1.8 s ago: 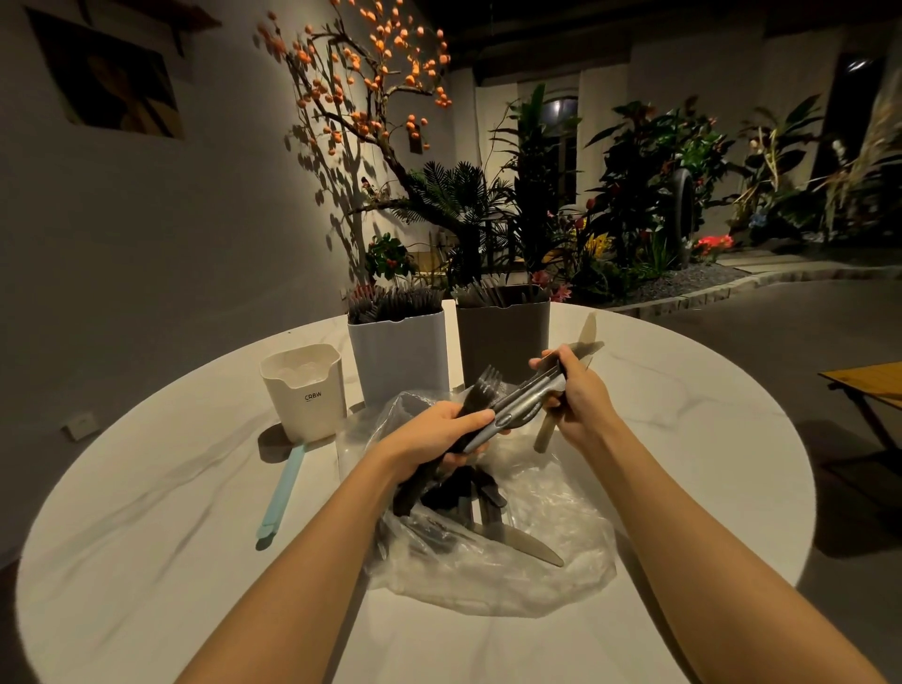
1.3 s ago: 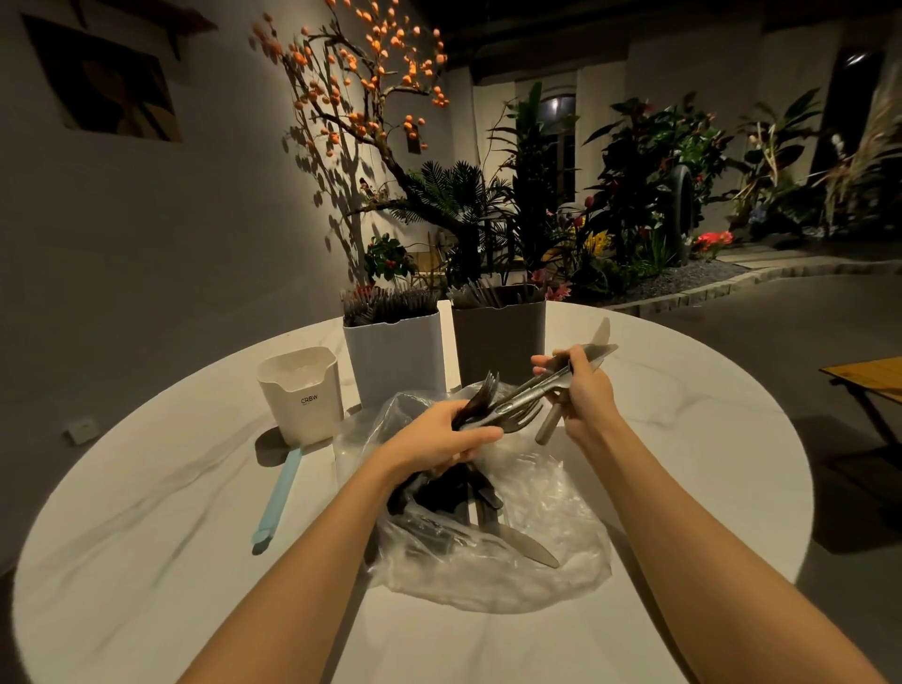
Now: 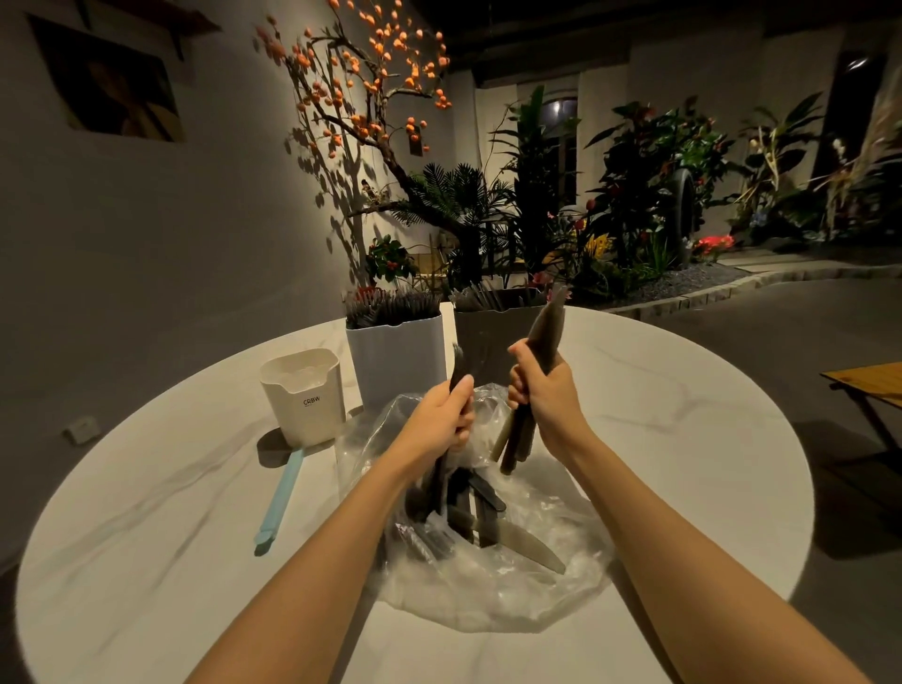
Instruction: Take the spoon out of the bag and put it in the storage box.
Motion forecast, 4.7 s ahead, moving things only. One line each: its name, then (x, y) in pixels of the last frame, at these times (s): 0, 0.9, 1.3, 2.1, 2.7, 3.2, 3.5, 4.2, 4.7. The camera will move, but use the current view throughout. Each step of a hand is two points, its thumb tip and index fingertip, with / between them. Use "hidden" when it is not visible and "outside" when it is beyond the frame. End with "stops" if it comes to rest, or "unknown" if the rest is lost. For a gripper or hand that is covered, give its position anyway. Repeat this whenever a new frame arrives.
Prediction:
bunch of dark plastic knives: (533, 378) (505, 380) (518, 337) (541, 235) (514, 274) (509, 281) hidden hidden hidden
bunch of black plastic forks: (447, 423) (443, 387) (454, 356) (461, 301) (459, 301) (455, 306) (456, 304) (443, 305) (439, 317)
left hand: (471, 378)/(468, 407) (447, 353)/(456, 379) (455, 320)/(459, 338) (462, 272)/(446, 275) (463, 275)/(471, 292) (456, 278)/(464, 296) (456, 279)/(462, 297) (445, 277)/(452, 296) (452, 297)/(457, 306)
right hand: (511, 345)/(509, 357) (470, 371)/(481, 395) (500, 325)/(494, 344) (528, 229)/(515, 255) (491, 276)/(515, 290) (505, 245)/(504, 256) (492, 268)/(501, 254) (483, 302)/(466, 252) (457, 263)/(453, 264)

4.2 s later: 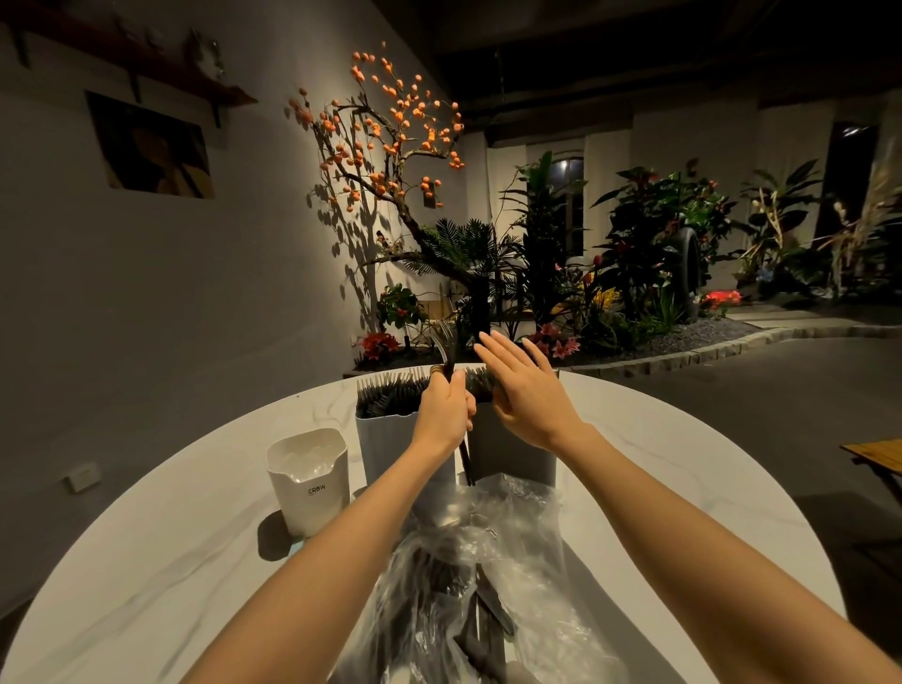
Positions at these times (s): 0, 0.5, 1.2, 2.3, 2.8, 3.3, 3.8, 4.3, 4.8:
bunch of black plastic forks: (454, 395) (449, 406) (424, 428) (431, 349) (405, 387) (394, 392) hidden hidden hidden
left hand: (456, 367)/(463, 386) (462, 386)/(468, 395) (442, 416)/(433, 421) (355, 411)/(372, 410) (353, 414)/(366, 405) (356, 410)/(368, 404) (362, 407)/(374, 404) (387, 394)/(403, 423) (430, 453)/(441, 499)
right hand: (493, 391)/(478, 342) (469, 357)/(465, 354) (439, 372)/(439, 392) (424, 337)/(429, 345) (395, 395)/(410, 372) (393, 390)/(383, 361) (399, 400)/(384, 368) (414, 376)/(419, 388) (456, 442)/(460, 458)

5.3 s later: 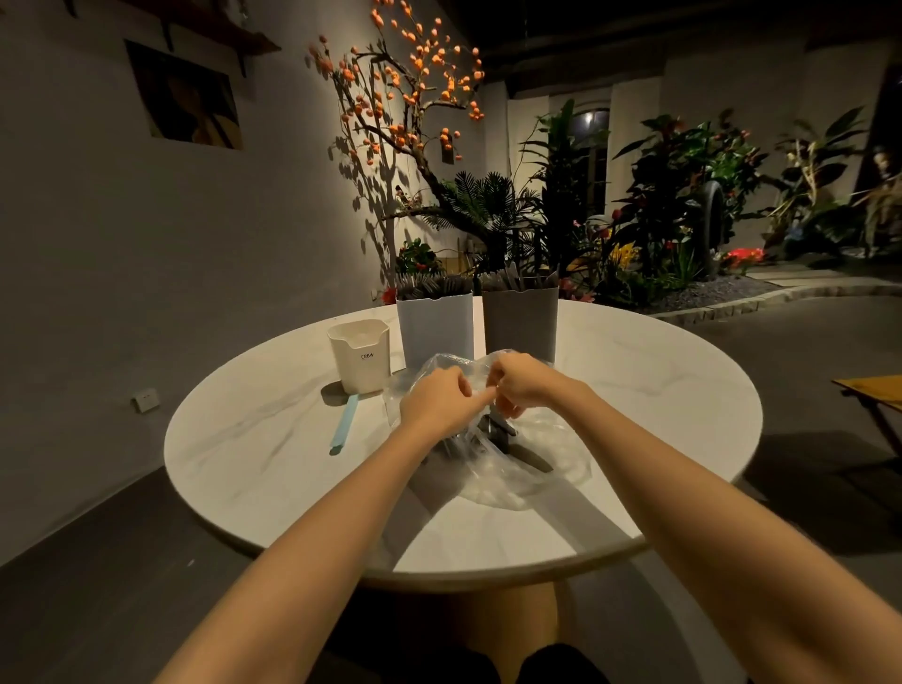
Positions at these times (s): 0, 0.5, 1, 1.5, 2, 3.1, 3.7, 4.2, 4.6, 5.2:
clear plastic cutlery bag: (493, 440) (484, 421) (487, 413) (487, 409) (486, 411) (493, 408) (490, 411) (493, 420) (504, 424) (509, 424)
handful of cutlery with clear spoons: hidden hidden hidden hidden hidden (482, 411) (491, 407) (507, 401) (513, 404) (527, 383)
left hand: (495, 384)/(470, 398) (422, 409)/(438, 393) (445, 430)/(454, 371) (449, 410)/(442, 364) (445, 430)/(439, 365) (444, 394)/(439, 377) (453, 393)/(456, 383) (452, 395)/(464, 395) (454, 406)/(453, 365) (472, 395)/(444, 345)
right hand: (502, 398)/(492, 393) (513, 398)/(518, 383) (541, 405)/(553, 361) (520, 399)/(520, 408) (508, 398)/(515, 413) (479, 415)/(493, 414) (499, 408)/(505, 416) (497, 393)/(507, 410) (500, 416)/(513, 419) (515, 390)/(521, 403)

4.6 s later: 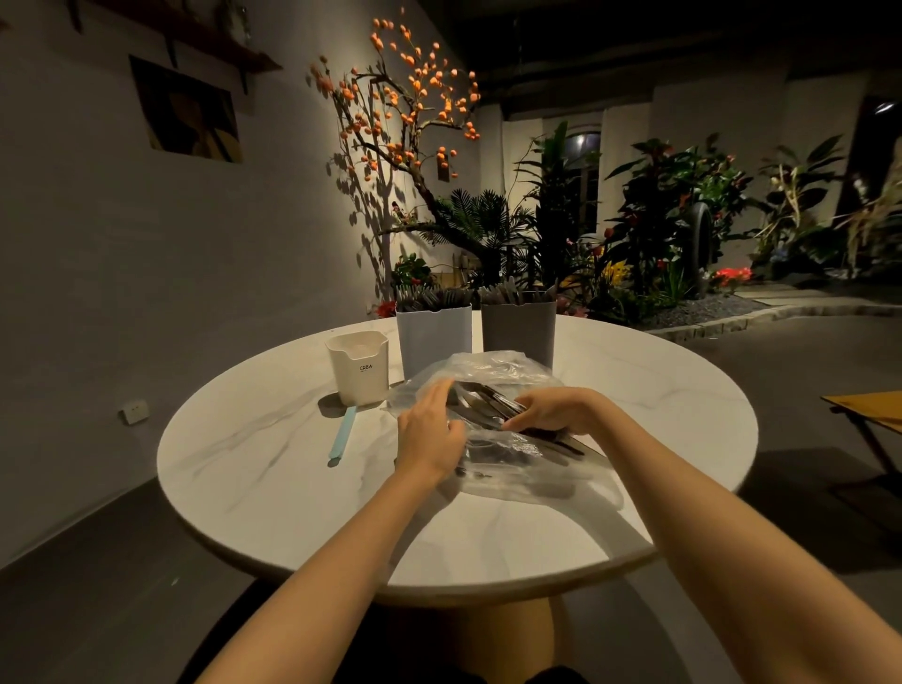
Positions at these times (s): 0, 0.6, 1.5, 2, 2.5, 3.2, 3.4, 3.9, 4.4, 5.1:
handful of cutlery with clear spoons: (513, 416) (527, 394) (535, 355) (519, 348) (510, 354) (531, 354) (530, 354) (527, 363) (507, 374) (497, 375)
bunch of dark plastic knives: hidden hidden hidden hidden hidden hidden hidden (458, 360) (448, 376) (446, 364)
left hand: (454, 418)/(453, 376) (472, 406)/(444, 356) (476, 348)/(476, 333) (498, 378)/(504, 395) (515, 405)/(524, 395) (499, 387)/(492, 400) (486, 375)/(482, 389) (435, 349)/(446, 350) (442, 352)/(460, 347) (474, 345)/(480, 364)
right hand: (499, 428)/(512, 430) (515, 401)/(521, 414) (517, 346)/(520, 360) (503, 338)/(499, 357) (499, 337)/(489, 347) (526, 333)/(516, 333) (522, 335)/(515, 338) (517, 344)/(508, 347) (491, 359)/(478, 360) (479, 361)/(469, 383)

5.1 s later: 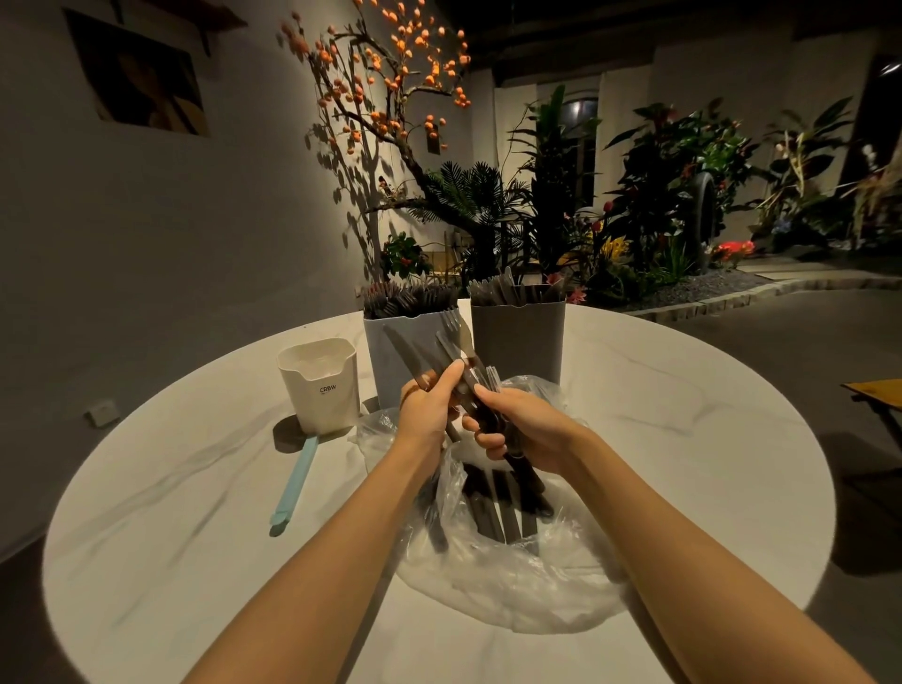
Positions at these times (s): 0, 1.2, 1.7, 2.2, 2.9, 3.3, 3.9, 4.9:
handful of cutlery with clear spoons: (492, 402) (524, 390) (528, 386) (500, 399) (493, 401) (499, 399) (503, 384) (524, 324)
bunch of dark plastic knives: (427, 386) (377, 376) (449, 393) (443, 371) (416, 375) (423, 375) (432, 379) (475, 341)
dark translucent plastic fork: hidden hidden hidden hidden hidden (477, 362) (489, 350) (517, 289)
left hand: (462, 362)/(470, 384) (383, 366)/(383, 362) (466, 378)/(466, 388) (470, 354)/(467, 365) (421, 350)/(441, 364) (429, 354)/(463, 373) (438, 355)/(456, 380) (484, 324)/(494, 343)
right hand: (469, 384)/(456, 413) (496, 378)/(502, 389) (502, 360)/(506, 386) (482, 377)/(463, 399) (479, 387)/(463, 411) (481, 389)/(475, 411) (488, 379)/(485, 393) (510, 321)/(501, 336)

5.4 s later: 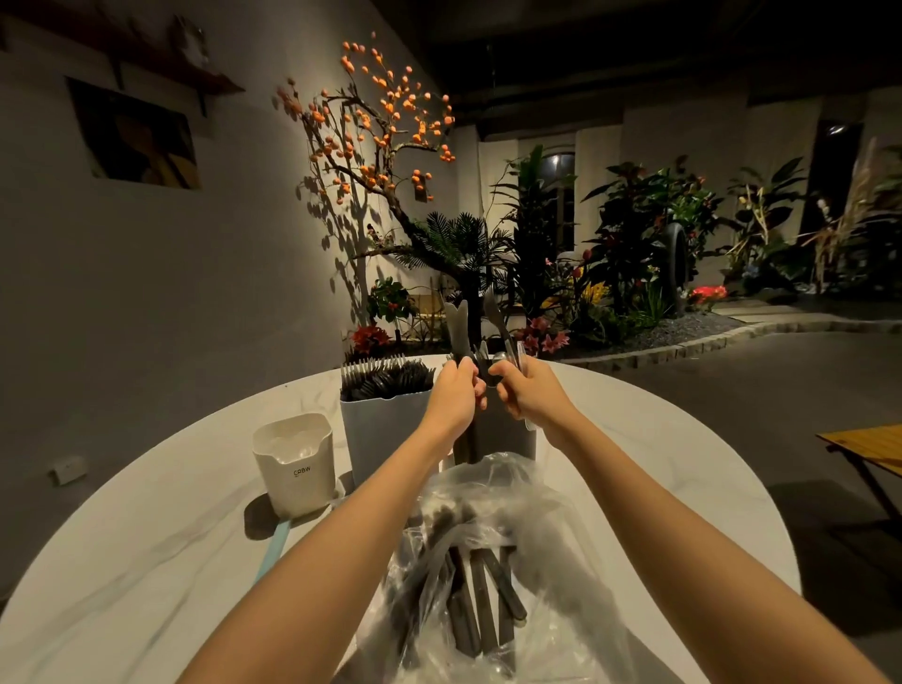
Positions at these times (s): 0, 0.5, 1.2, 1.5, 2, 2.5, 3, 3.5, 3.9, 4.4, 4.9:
handful of cutlery with clear spoons: (507, 367) (513, 336) (514, 335) (514, 339) (496, 354) (457, 385) (440, 398) (441, 385) (436, 386) (426, 377) (415, 382)
bunch of dark plastic knives: (464, 377) (453, 327) (463, 330) hidden hidden hidden hidden hidden hidden hidden hidden
dark translucent plastic fork: (502, 331) (508, 302) (508, 303) (508, 307) (478, 317) (419, 340) (340, 337) (348, 335) (377, 368) hidden hidden
left hand: (468, 363)/(476, 378) (449, 311)/(466, 333) (469, 322)/(478, 339) (484, 340)/(461, 317) (471, 312)/(462, 304) (416, 325)/(404, 327) (329, 326)/(322, 335) (342, 322)/(337, 323) (392, 364)/(382, 351) (394, 351)/(402, 354) (392, 361)/(395, 375)
right hand: (497, 362)/(495, 379) (503, 331)/(495, 344) (502, 332)/(499, 348) (501, 337)/(497, 351) (475, 346)/(478, 368) (431, 385)/(434, 399) (424, 403)/(425, 417) (424, 387)/(422, 403) (421, 390)/(418, 408) (405, 383)/(413, 401) (393, 379)/(384, 396)

